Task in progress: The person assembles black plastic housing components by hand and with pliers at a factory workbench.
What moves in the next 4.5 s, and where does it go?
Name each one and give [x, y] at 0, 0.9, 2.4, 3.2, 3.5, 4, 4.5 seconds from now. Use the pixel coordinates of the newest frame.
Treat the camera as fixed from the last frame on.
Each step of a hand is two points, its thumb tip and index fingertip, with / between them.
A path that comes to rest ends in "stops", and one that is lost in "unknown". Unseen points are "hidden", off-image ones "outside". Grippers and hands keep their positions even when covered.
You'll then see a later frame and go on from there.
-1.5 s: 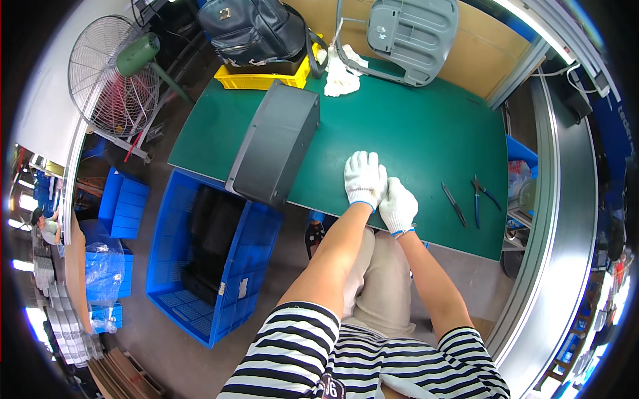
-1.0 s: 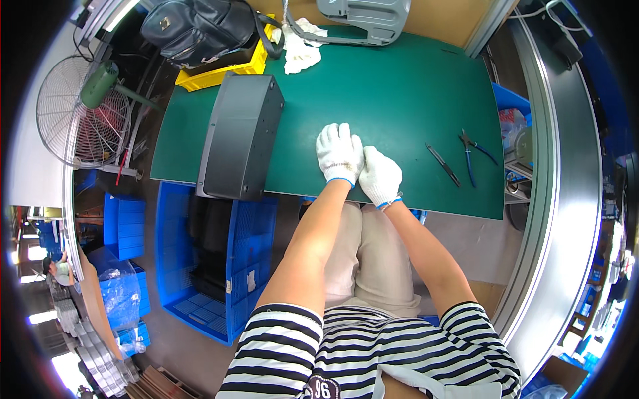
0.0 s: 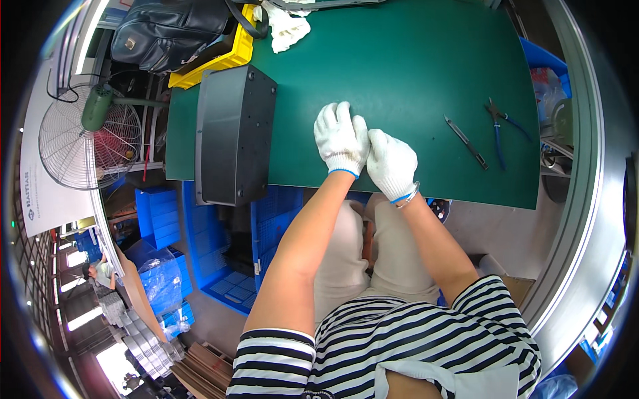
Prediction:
left hand: [357, 118]/[345, 105] [369, 115]/[360, 106] [358, 112]/[349, 100] stops

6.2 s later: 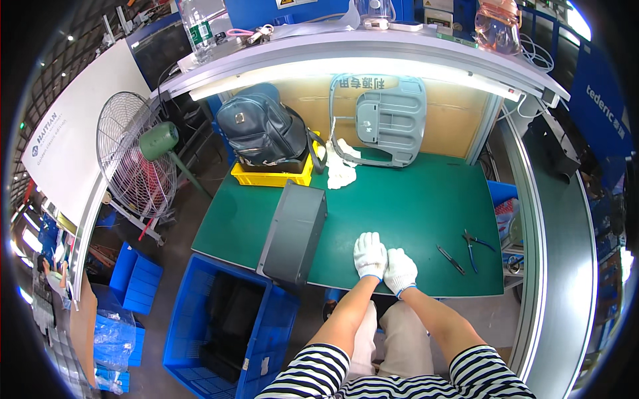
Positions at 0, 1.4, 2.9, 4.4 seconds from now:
black plastic housing: [551, 150] hidden hidden [563, 175]
right hand: [386, 260]/[391, 258] [394, 257]/[396, 251] [393, 257]/[396, 250] [581, 214]/[569, 205]

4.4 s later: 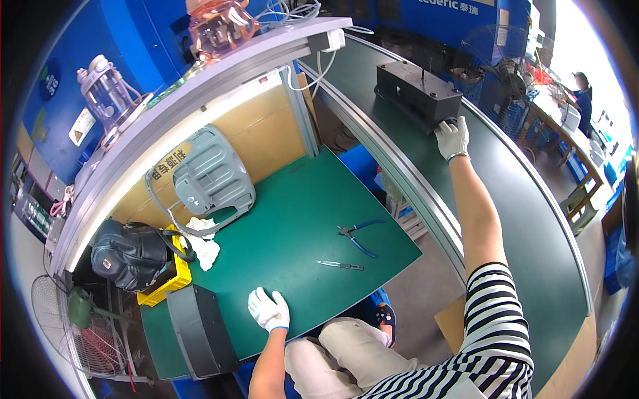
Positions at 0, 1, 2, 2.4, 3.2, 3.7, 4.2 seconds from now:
black plastic housing: [417, 95] [297, 321] [286, 375] [290, 372] [303, 382] [307, 384] [299, 384]
thin black plastic sprue: [423, 69] [302, 258] [275, 324] [285, 320] [328, 380] [341, 384] outside
left hand: [274, 295]/[259, 290] [230, 342]/[244, 322] outside outside outside outside outside/[261, 392]
right hand: [461, 117]/[443, 116] [369, 287]/[357, 302] [346, 330]/[335, 339] [345, 335]/[341, 343] [365, 335]/[353, 336] [367, 340]/[356, 341] [355, 336]/[340, 339]

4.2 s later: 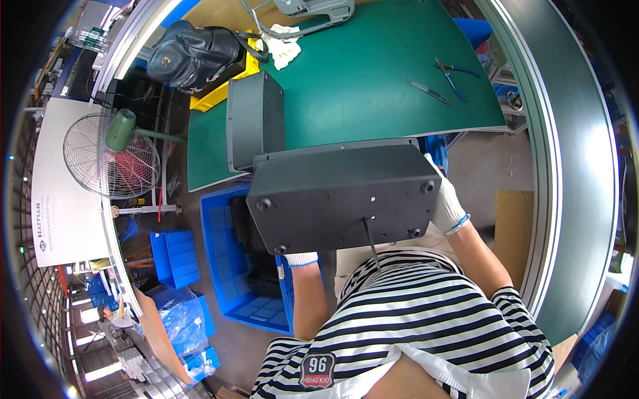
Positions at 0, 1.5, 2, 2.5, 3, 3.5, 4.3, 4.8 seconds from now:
black plastic housing: [344, 198] [362, 177] [406, 150] [410, 150] [358, 189] [336, 201] [335, 197] [360, 174]
thin black plastic sprue: [371, 243] [385, 243] [458, 202] [463, 192] [288, 207] [269, 206] [276, 190] [303, 153]
left hand: [305, 219]/[296, 204] [314, 182]/[307, 168] [319, 172]/[337, 158] [343, 177]/[322, 143] [290, 192]/[307, 180] [299, 183]/[311, 173] [318, 174]/[332, 172] [318, 159]/[332, 157]
right hand: [429, 157]/[410, 157] [460, 141]/[437, 134] [462, 114]/[443, 111] [463, 121]/[445, 123] [438, 129]/[397, 164] [427, 135]/[367, 177] [404, 154]/[344, 177] [426, 162]/[367, 167]

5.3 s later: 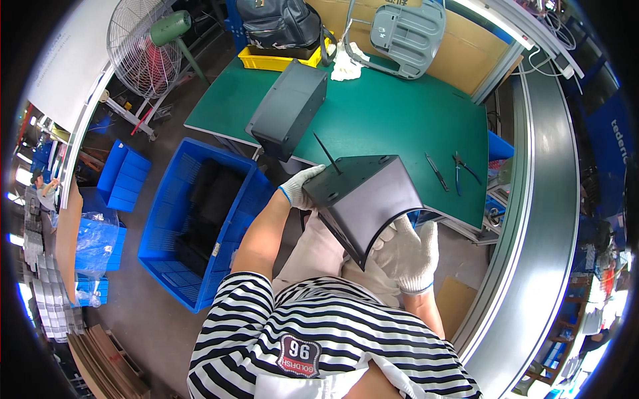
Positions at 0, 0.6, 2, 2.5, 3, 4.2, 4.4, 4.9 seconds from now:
black plastic housing: [361, 201] [386, 186] [390, 142] stops
blue-handled cutting pliers: [461, 169] [461, 169] [456, 171] [462, 156] [420, 148] [446, 147] [467, 182] [458, 167]
thin black plastic sprue: [327, 154] [355, 144] [393, 135] [400, 132] [401, 124] [357, 130] [294, 178] hidden
left hand: [322, 166]/[329, 180] [319, 160]/[331, 173] [338, 123]/[339, 131] [357, 123]/[351, 112] [407, 124]/[404, 126] [365, 130]/[365, 129] [306, 176]/[306, 177] [352, 189]/[347, 177]
right hand: [436, 219]/[394, 213] [463, 193]/[422, 185] [458, 190]/[470, 178] [458, 172]/[468, 164] [433, 163]/[434, 140] [447, 162]/[457, 158] [462, 193]/[474, 191] [436, 177]/[442, 169]

